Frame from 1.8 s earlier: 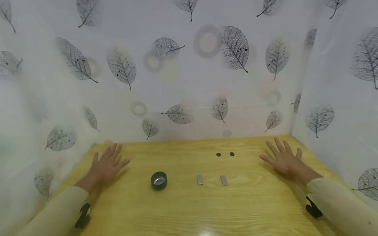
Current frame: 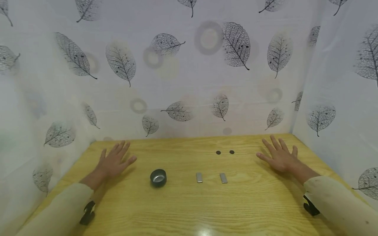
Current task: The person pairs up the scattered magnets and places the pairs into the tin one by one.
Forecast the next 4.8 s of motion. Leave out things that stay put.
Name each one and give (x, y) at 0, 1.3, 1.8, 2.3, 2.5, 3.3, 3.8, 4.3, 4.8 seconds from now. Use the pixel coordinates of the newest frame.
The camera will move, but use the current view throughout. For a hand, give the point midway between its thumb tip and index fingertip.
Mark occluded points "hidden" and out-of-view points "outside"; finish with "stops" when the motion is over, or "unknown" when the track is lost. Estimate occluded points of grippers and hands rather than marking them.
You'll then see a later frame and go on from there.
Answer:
right hand: (260, 146) (255, 149) (252, 149) (249, 150) (248, 150) (245, 151) (243, 153) (242, 153) unknown

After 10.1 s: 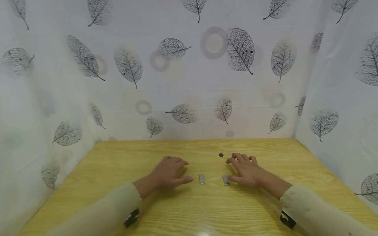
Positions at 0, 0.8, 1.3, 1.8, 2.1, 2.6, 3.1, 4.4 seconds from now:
silver rectangular magnet: (226, 180) (226, 180) (226, 180) (225, 178) (224, 178) (223, 177) (220, 177) (215, 177)
left hand: (190, 171) (194, 176) (198, 178) (201, 180) stops
right hand: (227, 170) (225, 173) (225, 178) (225, 180) (224, 180) (222, 180) (220, 179) (215, 178)

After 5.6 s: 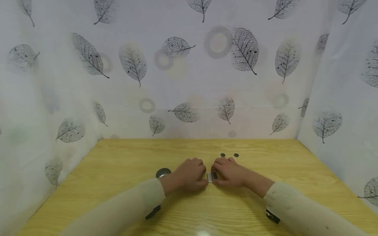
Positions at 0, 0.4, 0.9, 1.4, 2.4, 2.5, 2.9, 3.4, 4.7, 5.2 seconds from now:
small round dark metal tin: (163, 172) (163, 172) (163, 172) (163, 172) (164, 173) (164, 173) (164, 173) (164, 172) (170, 172) (174, 171)
left hand: (205, 178) (200, 174) (187, 172) (172, 171) (165, 175) (165, 175) (165, 175) (165, 175) (172, 174) (175, 174)
right hand: (213, 178) (213, 178) (212, 177) (212, 177) (211, 176) (210, 176) (207, 173) (209, 176) (214, 168) (212, 168)

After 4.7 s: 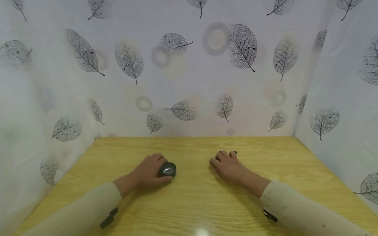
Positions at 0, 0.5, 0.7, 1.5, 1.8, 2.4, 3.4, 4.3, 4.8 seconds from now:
small round dark metal tin: (168, 170) (172, 170) (174, 170) (178, 170) (181, 170) (183, 170) (189, 169) stops
left hand: (170, 173) (173, 173) (175, 172) (180, 172) (181, 172) (185, 172) (190, 171) (192, 171) (193, 171)
right hand: (213, 166) (211, 166) (211, 166) (209, 167) (208, 166) (208, 164) (204, 164) (201, 166) (198, 168)

